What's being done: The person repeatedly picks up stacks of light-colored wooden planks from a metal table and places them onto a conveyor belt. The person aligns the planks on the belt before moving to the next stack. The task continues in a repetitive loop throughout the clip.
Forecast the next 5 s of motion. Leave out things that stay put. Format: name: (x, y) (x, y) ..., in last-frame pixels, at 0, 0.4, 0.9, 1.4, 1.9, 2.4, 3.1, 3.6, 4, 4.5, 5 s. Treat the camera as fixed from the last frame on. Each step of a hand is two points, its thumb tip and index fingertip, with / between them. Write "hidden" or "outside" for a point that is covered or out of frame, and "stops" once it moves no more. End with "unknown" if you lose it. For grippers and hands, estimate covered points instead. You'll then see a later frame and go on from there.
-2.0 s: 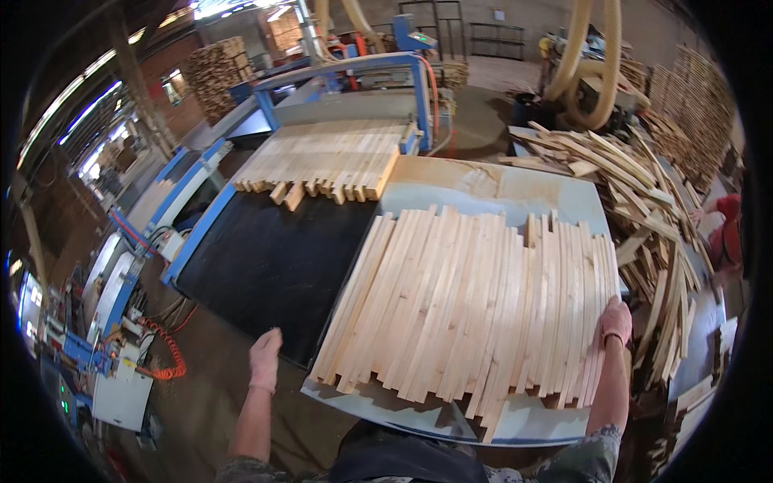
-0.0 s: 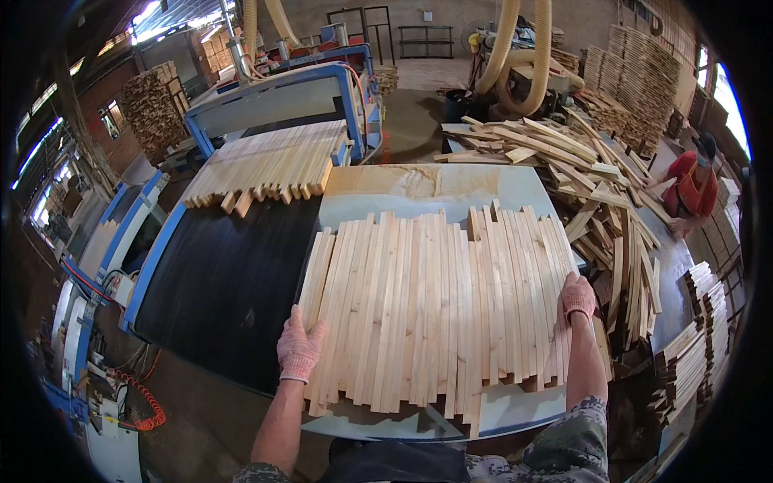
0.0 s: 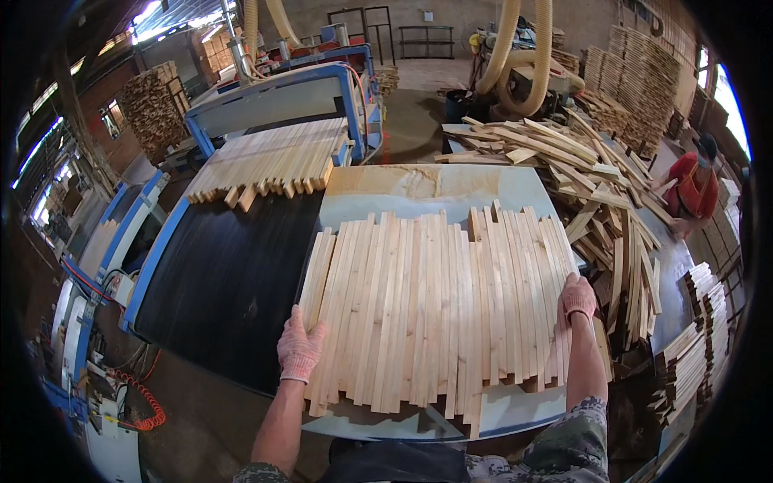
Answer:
wide batch of light wooden planks: (435, 308) (433, 311) (435, 300) (383, 311) (240, 292) (226, 279) (208, 274) stops
left hand: (322, 326)/(293, 308) (322, 326)/(293, 309) (338, 325)/(306, 306) (283, 315)/(264, 296) (188, 288)/(175, 277) (164, 279)/(155, 274) (339, 415)/(358, 413) (327, 427)/(322, 422) (416, 428)/(407, 427) (543, 473)/(541, 471) outside
right hand: (575, 272)/(579, 284) (574, 273)/(577, 283) (582, 269)/(587, 285) (545, 287)/(554, 310) (361, 285)/(367, 299) (288, 305)/(291, 287) outside/(346, 480) outside outside unknown

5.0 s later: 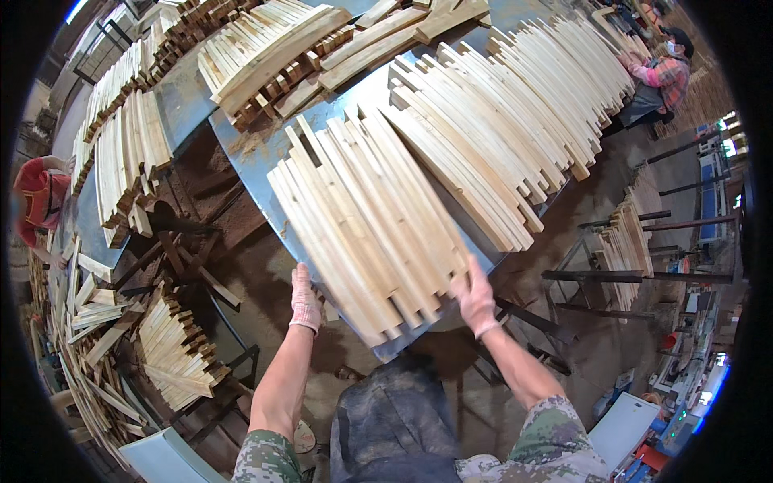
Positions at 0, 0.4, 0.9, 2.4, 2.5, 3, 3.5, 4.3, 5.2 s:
stack of light wooden planks: (366, 223) (358, 228) (340, 283) outside outside outside outside outside outside
left hand: (301, 265)/(307, 267) (297, 257)/(320, 258) (328, 339)/(318, 326) outside outside outside outside unknown
right hand: (457, 278)/(476, 256) (423, 200)/(436, 199) (393, 242)/(408, 253) outside outside outside outside outside outside

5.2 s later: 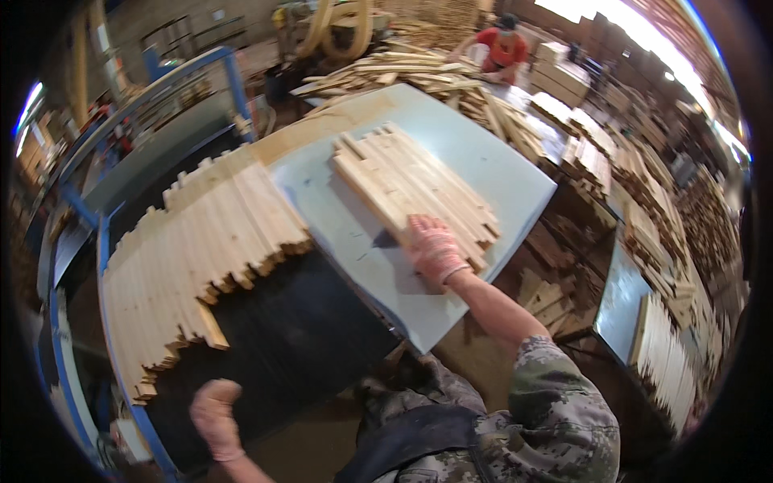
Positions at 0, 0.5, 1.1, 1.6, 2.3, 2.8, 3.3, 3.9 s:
left hand: (203, 393)/(217, 385) (466, 364)/(471, 367) (561, 290)/(557, 292) (572, 237)/(568, 242) (572, 177)/(568, 182) (566, 157)/(556, 154) (567, 159)/(560, 157) (573, 160)/(562, 154)
right hand: (411, 247)/(413, 220) (475, 365)/(473, 357) (536, 360)/(532, 364) (543, 347)/(542, 350) (597, 210)/(599, 217) (599, 192)/(601, 202) (598, 181)/(599, 183) (593, 174)/(595, 186)

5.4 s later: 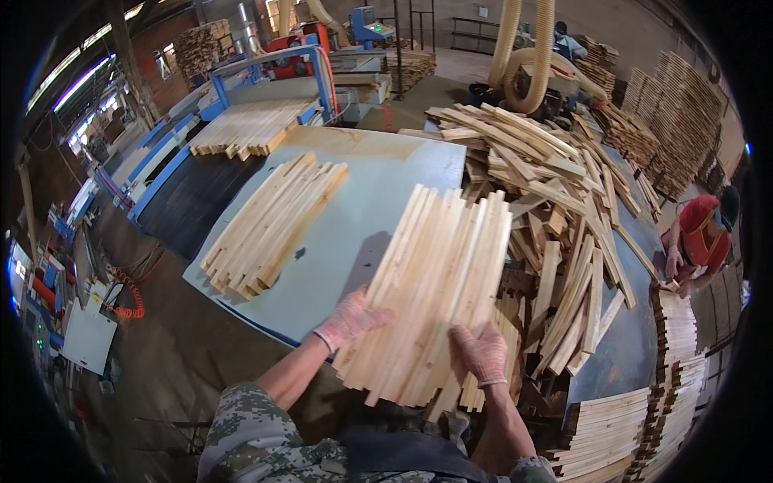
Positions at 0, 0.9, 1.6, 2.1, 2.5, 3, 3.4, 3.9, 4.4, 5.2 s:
stack of light wooden planks: (275, 223) (272, 215) (213, 233) stops
stack of light wooden planks: (431, 292) (324, 236) (341, 236) stops
broad stack of light wooden planks: hidden hidden (672, 315) (672, 315) (672, 315) (672, 315) (672, 315) (581, 430) (590, 437) (604, 427)
left hand: (399, 313)/(393, 285) (236, 229)/(220, 223) (291, 201)/(293, 193) (542, 361)/(545, 359) (574, 384)/(569, 369) (510, 403)/(502, 397) (547, 391)/(542, 386) (590, 400)/(589, 386) (590, 414)/(592, 396) (597, 416)/(601, 397)
right hand: (456, 329)/(471, 317) (336, 255)/(366, 258) (428, 357)/(422, 355) outside outside outside outside (601, 467)/(589, 477) (600, 467)/(585, 479) (597, 464)/(588, 472)

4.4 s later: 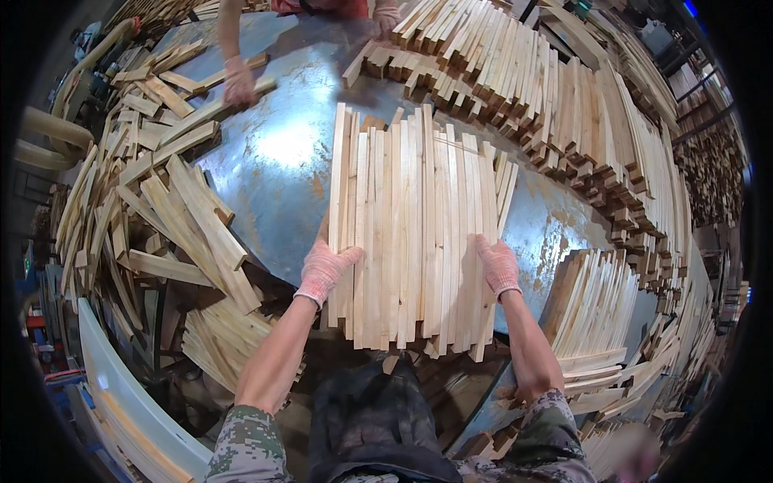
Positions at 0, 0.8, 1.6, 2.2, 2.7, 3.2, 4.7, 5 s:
broad stack of light wooden planks: (413, 235) (382, 248) (156, 421) (161, 475) (161, 474) (158, 480) stops
left hand: (356, 250)/(336, 229) (331, 286)/(315, 252) (179, 482)/(166, 470) outside outside outside outside outside
right hand: (479, 235)/(491, 249) (462, 252)/(468, 266) (164, 406)/(172, 399) (148, 459)/(146, 445) (147, 459)/(143, 442) (138, 431)/(130, 413) (144, 470)/(135, 457) (144, 470)/(137, 459)

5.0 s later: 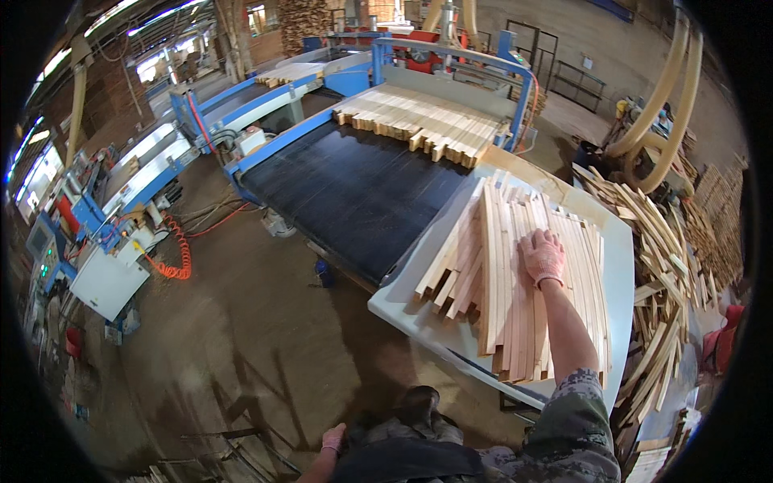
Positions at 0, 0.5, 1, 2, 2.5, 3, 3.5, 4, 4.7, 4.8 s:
left hand: (345, 427)/(343, 429) (348, 429)/(351, 437) stops

